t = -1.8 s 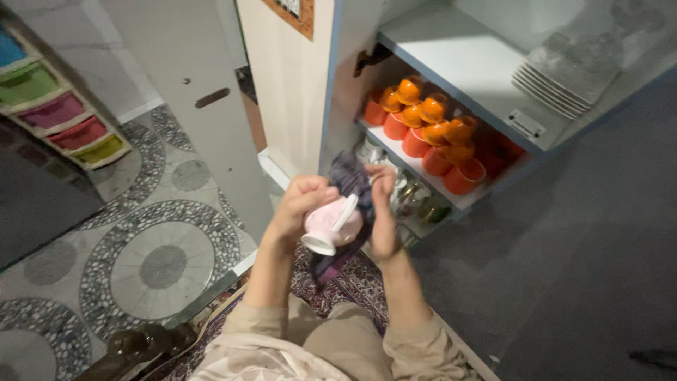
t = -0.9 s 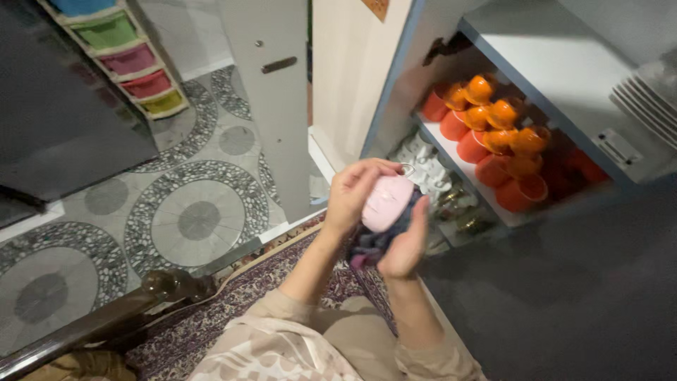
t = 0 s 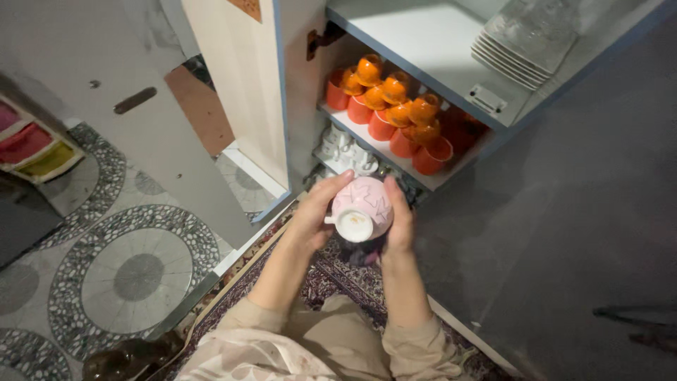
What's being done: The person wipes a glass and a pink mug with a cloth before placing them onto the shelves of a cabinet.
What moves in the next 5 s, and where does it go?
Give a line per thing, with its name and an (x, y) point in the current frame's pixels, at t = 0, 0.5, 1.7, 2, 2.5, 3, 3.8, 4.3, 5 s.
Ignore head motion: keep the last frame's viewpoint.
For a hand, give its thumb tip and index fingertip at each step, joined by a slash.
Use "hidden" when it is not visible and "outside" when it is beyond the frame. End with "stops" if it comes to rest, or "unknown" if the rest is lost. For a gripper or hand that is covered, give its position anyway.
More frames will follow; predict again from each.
pink mug with white handle and foot: (361, 208) (372, 171) (378, 197) (331, 170) (376, 208) (367, 214) (372, 219) (372, 226) (351, 222)
dark purple cloth: (361, 252) (387, 191) (412, 196) (367, 178) (397, 219) (382, 226) (376, 262) (364, 259) (353, 250)
left hand: (351, 176)/(363, 184) (360, 173)/(362, 190) (370, 188)/(364, 209) (332, 162)/(338, 178) (370, 208)/(361, 220) (367, 199)/(352, 213) (358, 195)/(372, 181) (373, 196)/(383, 201) (348, 196)/(363, 200)
right hand: (393, 185)/(365, 181) (374, 224)/(396, 199) (407, 203)/(423, 192) (334, 237)/(348, 190) (362, 251)/(391, 188) (358, 246)/(392, 203) (401, 212)/(374, 201) (354, 242)/(350, 233) (343, 236)/(347, 225)

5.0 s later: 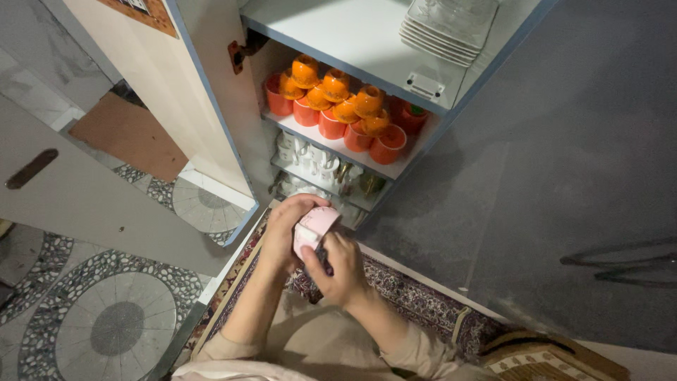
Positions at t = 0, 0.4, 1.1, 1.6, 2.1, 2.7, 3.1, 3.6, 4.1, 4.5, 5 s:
pink mug with white handle and foot: (315, 230) (312, 238) (288, 260) (266, 275) (221, 284) (224, 278) (225, 275) (218, 288) (227, 270) (258, 243) (274, 250)
dark purple cloth: (320, 259) (321, 276) (334, 243) (255, 236) (211, 246) (208, 241) (212, 237) (204, 248) (210, 234) (251, 205) (288, 217)
left hand: (307, 203)/(323, 204) (298, 226)/(313, 209) (291, 222)/(310, 217) (247, 234)/(264, 236) (198, 243)/(212, 240) (200, 238)/(213, 237) (203, 235)/(215, 235) (196, 246)/(207, 243) (204, 231)/(220, 233) (241, 206)/(256, 206) (272, 198)/(297, 196)
right hand: (307, 248)/(310, 235) (328, 229)/(315, 222) (354, 209)/(342, 206) (300, 197)/(306, 179) (305, 156)/(316, 135) (304, 153)/(310, 131) (304, 156)/(293, 138) (276, 157)/(288, 134) (272, 184)/(265, 179) (276, 219)/(261, 201) (300, 253)/(285, 238)

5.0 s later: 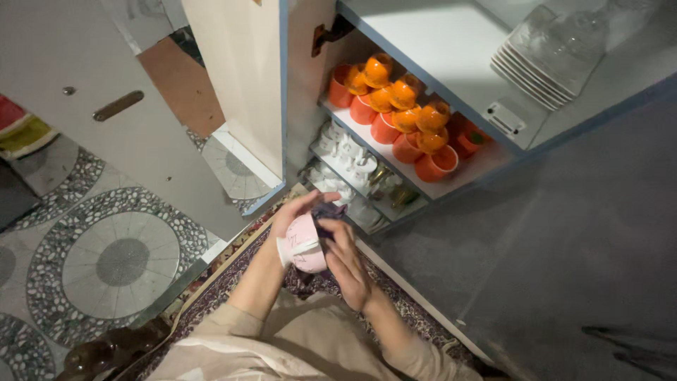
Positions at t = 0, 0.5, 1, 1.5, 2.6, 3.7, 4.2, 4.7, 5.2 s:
pink mug with white handle and foot: (303, 244) (311, 247) (312, 233) (340, 202) (357, 226) (356, 241) (348, 226) (354, 249) (359, 263)
dark purple cloth: (326, 217) (310, 292) (331, 240) (341, 239) (335, 266) (345, 289) (343, 270) (356, 277) (369, 279)
left hand: (313, 194)/(337, 198) (296, 195)/(316, 194) (319, 201)/(325, 195) (339, 168)/(342, 153) (358, 211)/(364, 205) (363, 216)/(377, 224) (351, 203)/(363, 202) (356, 213)/(366, 219) (370, 235)/(360, 248)
right hand: (329, 255)/(317, 236) (298, 280)/(302, 244) (304, 278)/(319, 233) (317, 247)/(347, 221) (373, 225)/(362, 210) (372, 263)/(359, 243) (341, 268)/(364, 241) (385, 243)/(363, 238) (386, 245)/(374, 238)

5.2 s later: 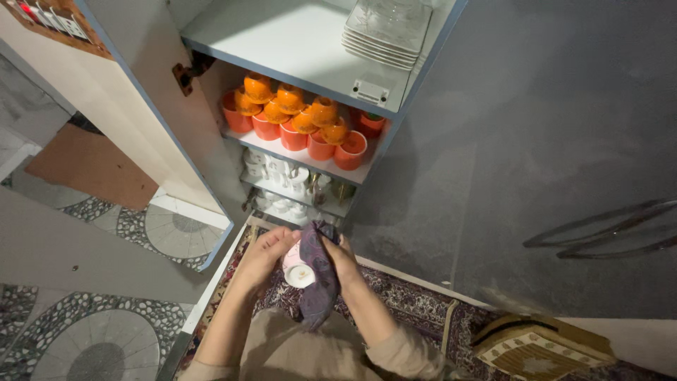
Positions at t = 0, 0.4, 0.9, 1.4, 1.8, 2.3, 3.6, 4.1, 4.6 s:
pink mug with white handle and foot: (297, 265) (298, 263) (272, 238) (281, 263) (290, 259) (303, 261) (274, 189) (275, 171) (261, 184)
dark purple cloth: (318, 275) (318, 272) (307, 234) (295, 284) (315, 286) (331, 253) (323, 238) (293, 257) (278, 256)
left hand: (297, 235)/(294, 250) (292, 231)/(298, 242) (254, 217)/(258, 238) (279, 234)/(279, 249) (270, 222)/(282, 223) (298, 239)/(296, 250) (268, 217)/(275, 202) (285, 212)/(281, 198) (273, 237)/(276, 210)
right hand: (320, 237)/(311, 235) (323, 229)/(314, 225) (331, 222)/(318, 209) (316, 245)/(298, 234) (340, 243)/(310, 234) (328, 225)/(325, 217) (365, 187)/(337, 195) (290, 205)/(279, 201) (282, 214)/(274, 204)

